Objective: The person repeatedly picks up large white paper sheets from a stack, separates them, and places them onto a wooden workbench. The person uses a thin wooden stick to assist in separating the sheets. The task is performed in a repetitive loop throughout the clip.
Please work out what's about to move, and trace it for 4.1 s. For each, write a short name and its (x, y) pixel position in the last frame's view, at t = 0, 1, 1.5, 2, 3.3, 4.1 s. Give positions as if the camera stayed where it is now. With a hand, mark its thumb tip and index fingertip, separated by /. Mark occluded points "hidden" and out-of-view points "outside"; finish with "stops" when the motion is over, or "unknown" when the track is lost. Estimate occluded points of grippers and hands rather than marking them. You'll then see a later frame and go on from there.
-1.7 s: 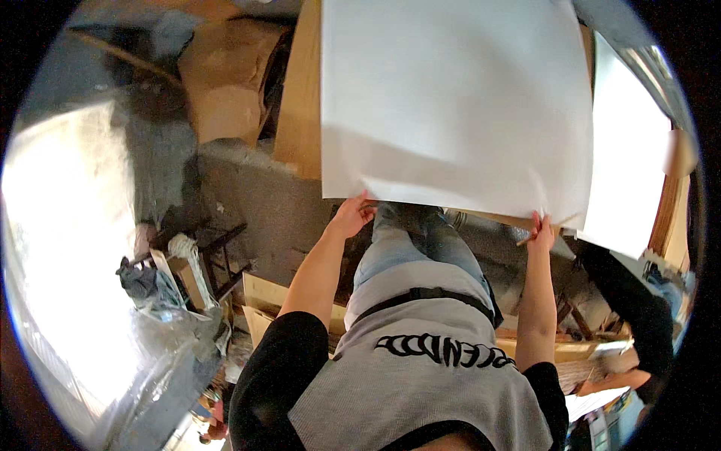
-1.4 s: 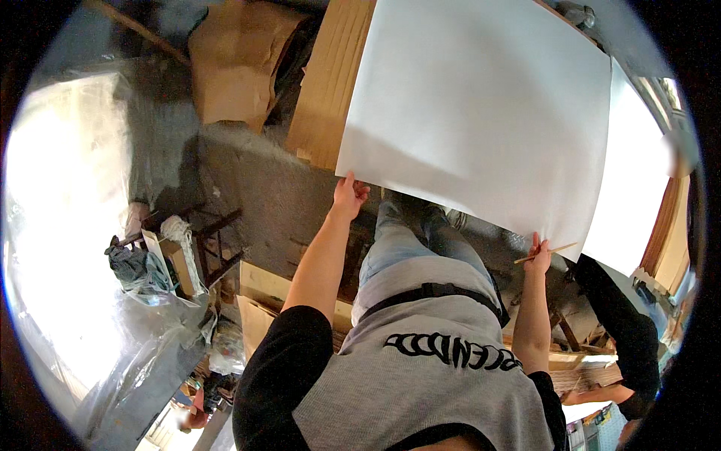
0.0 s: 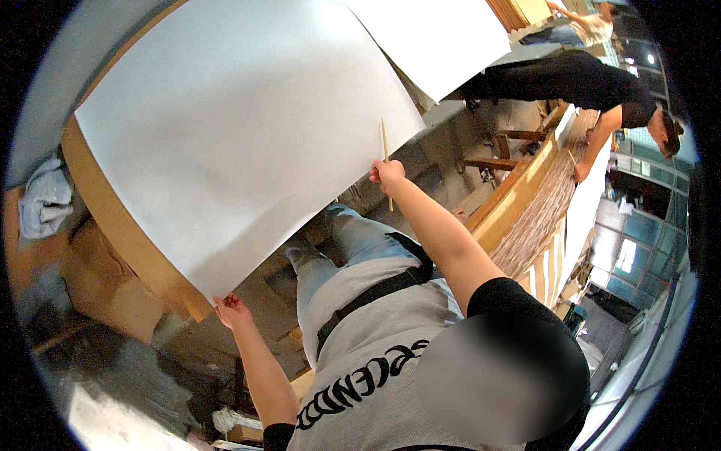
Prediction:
thin wooden stick: (385, 163) (379, 155) (431, 130) (569, 262) hidden (546, 224)
large white paper sheet: (242, 135) (255, 105) (351, 53) (613, 204) hidden (579, 225)
bunch of brown paper sheets: (118, 225) (122, 211) (318, 169) (600, 227) (660, 222) (597, 201)
left hand: (213, 297)/(219, 297) (200, 290)/(209, 288) (56, 149)/(70, 129) unknown
right hand: (374, 161)/(374, 168) (368, 151)/(364, 167) (419, 149)/(407, 157) (575, 250)/(561, 247) (656, 319)/(652, 316) (552, 232)/(543, 234)

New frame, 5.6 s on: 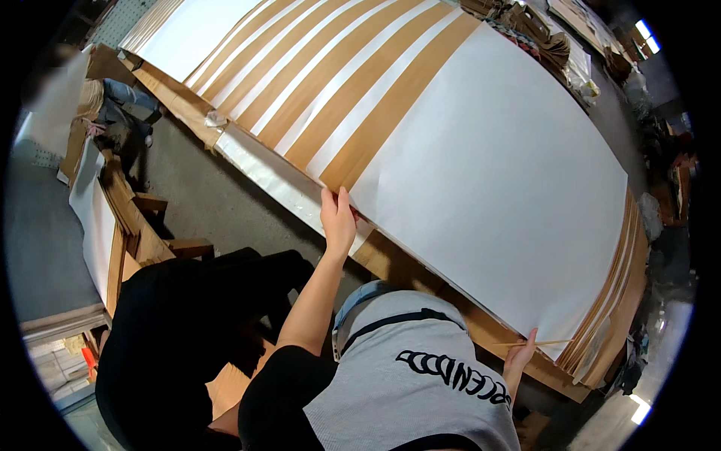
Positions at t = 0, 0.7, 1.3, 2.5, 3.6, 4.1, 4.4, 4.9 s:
thin wooden stick: (532, 343) (531, 343) hidden (539, 357) (492, 397) (488, 425) (500, 431) (501, 442)
large white paper sheet: (496, 180) (497, 192) (493, 195) (569, 272) (600, 333) hidden hidden hidden
bunch of brown paper sheets: (400, 96) (394, 110) (396, 119) (446, 112) hidden hidden hidden hidden
left hand: (346, 189)/(347, 195) (334, 186)/(335, 192) (334, 184)/(326, 191) (419, 255)/(424, 253) (558, 360)/(558, 365) (538, 422)/(535, 424) (543, 432)/(541, 432) (541, 438)/(540, 438)
right hand: (538, 331)/(534, 325) (543, 328)/(530, 335) (534, 330)/(528, 326) (537, 345)/(528, 343) (494, 398)/(491, 394) (486, 428)/(483, 425) (497, 434)/(494, 431) (499, 444)/(496, 442)

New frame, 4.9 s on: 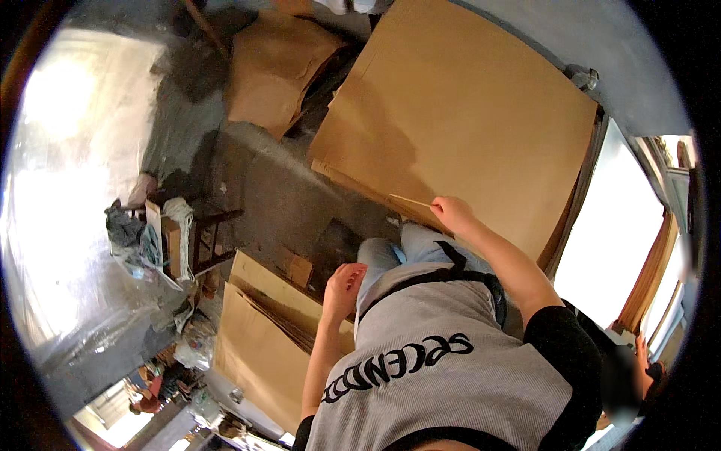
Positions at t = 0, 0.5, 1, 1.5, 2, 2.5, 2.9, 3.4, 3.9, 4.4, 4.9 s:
thin wooden stick: (425, 204) (443, 163) (413, 108) (418, 102) (418, 100) (405, 108) (398, 114) (483, 201) (526, 244) (511, 269) (554, 291)
bunch of brown paper sheets: (462, 124) (462, 124) (472, 120) (467, 117) (463, 118) (463, 125) (457, 131) (454, 146) (455, 146) (456, 150) (470, 146)
left hand: (363, 272)/(365, 267) (348, 186)/(352, 184) (301, 159)/(304, 160) (297, 148)/(300, 152) (302, 146)/(304, 151) (340, 118)/(345, 123) (355, 112)/(356, 114) (340, 147)/(354, 158) (392, 180)/(393, 188) (383, 188)/(383, 194) (373, 183)/(374, 192)
right hand: (435, 208)/(439, 209) (449, 173)/(450, 173) (415, 114)/(411, 104) (415, 106)/(413, 99) (416, 110)/(414, 97) (412, 125)/(409, 116) (405, 133)/(404, 123) (479, 214)/(484, 209) (526, 261)/(526, 258) (509, 284)/(508, 283) (545, 290)/(545, 293)

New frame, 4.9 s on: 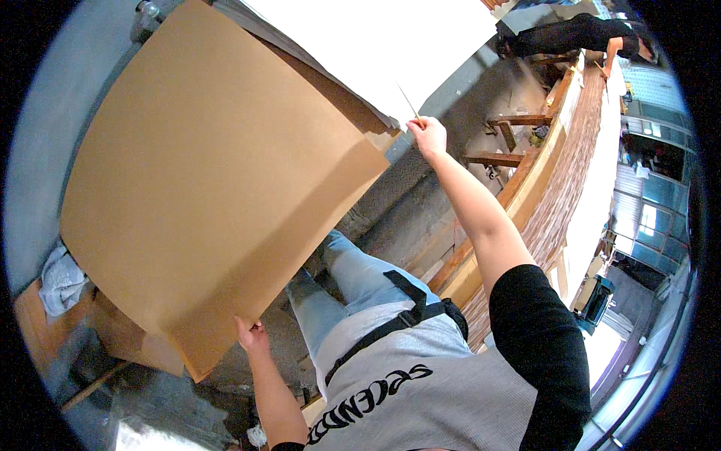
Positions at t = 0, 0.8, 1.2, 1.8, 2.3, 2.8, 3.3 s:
thin wooden stick: (413, 112) (417, 90) (421, 66) (201, 323) (225, 328) (342, 177) hidden
bunch of brown paper sheets: (214, 180) (212, 181) (186, 198) (150, 265) (182, 319) (175, 335) (171, 319)
large white paper sheet: (377, 39) (367, 25) (288, 20) (160, 270) (149, 288) (185, 239) (190, 238)
left hand: (234, 317)/(244, 315) (237, 317)/(245, 314) (245, 306)/(252, 302) (256, 293)/(265, 286) (256, 299)/(263, 290) (254, 307)/(262, 303) (273, 306)/(273, 304)
right hand: (407, 127)/(412, 126) (414, 103)/(418, 101) (396, 36)/(389, 38) (211, 326)/(209, 317) (240, 333)/(238, 323) (339, 155)/(340, 158) (348, 147)/(351, 147)

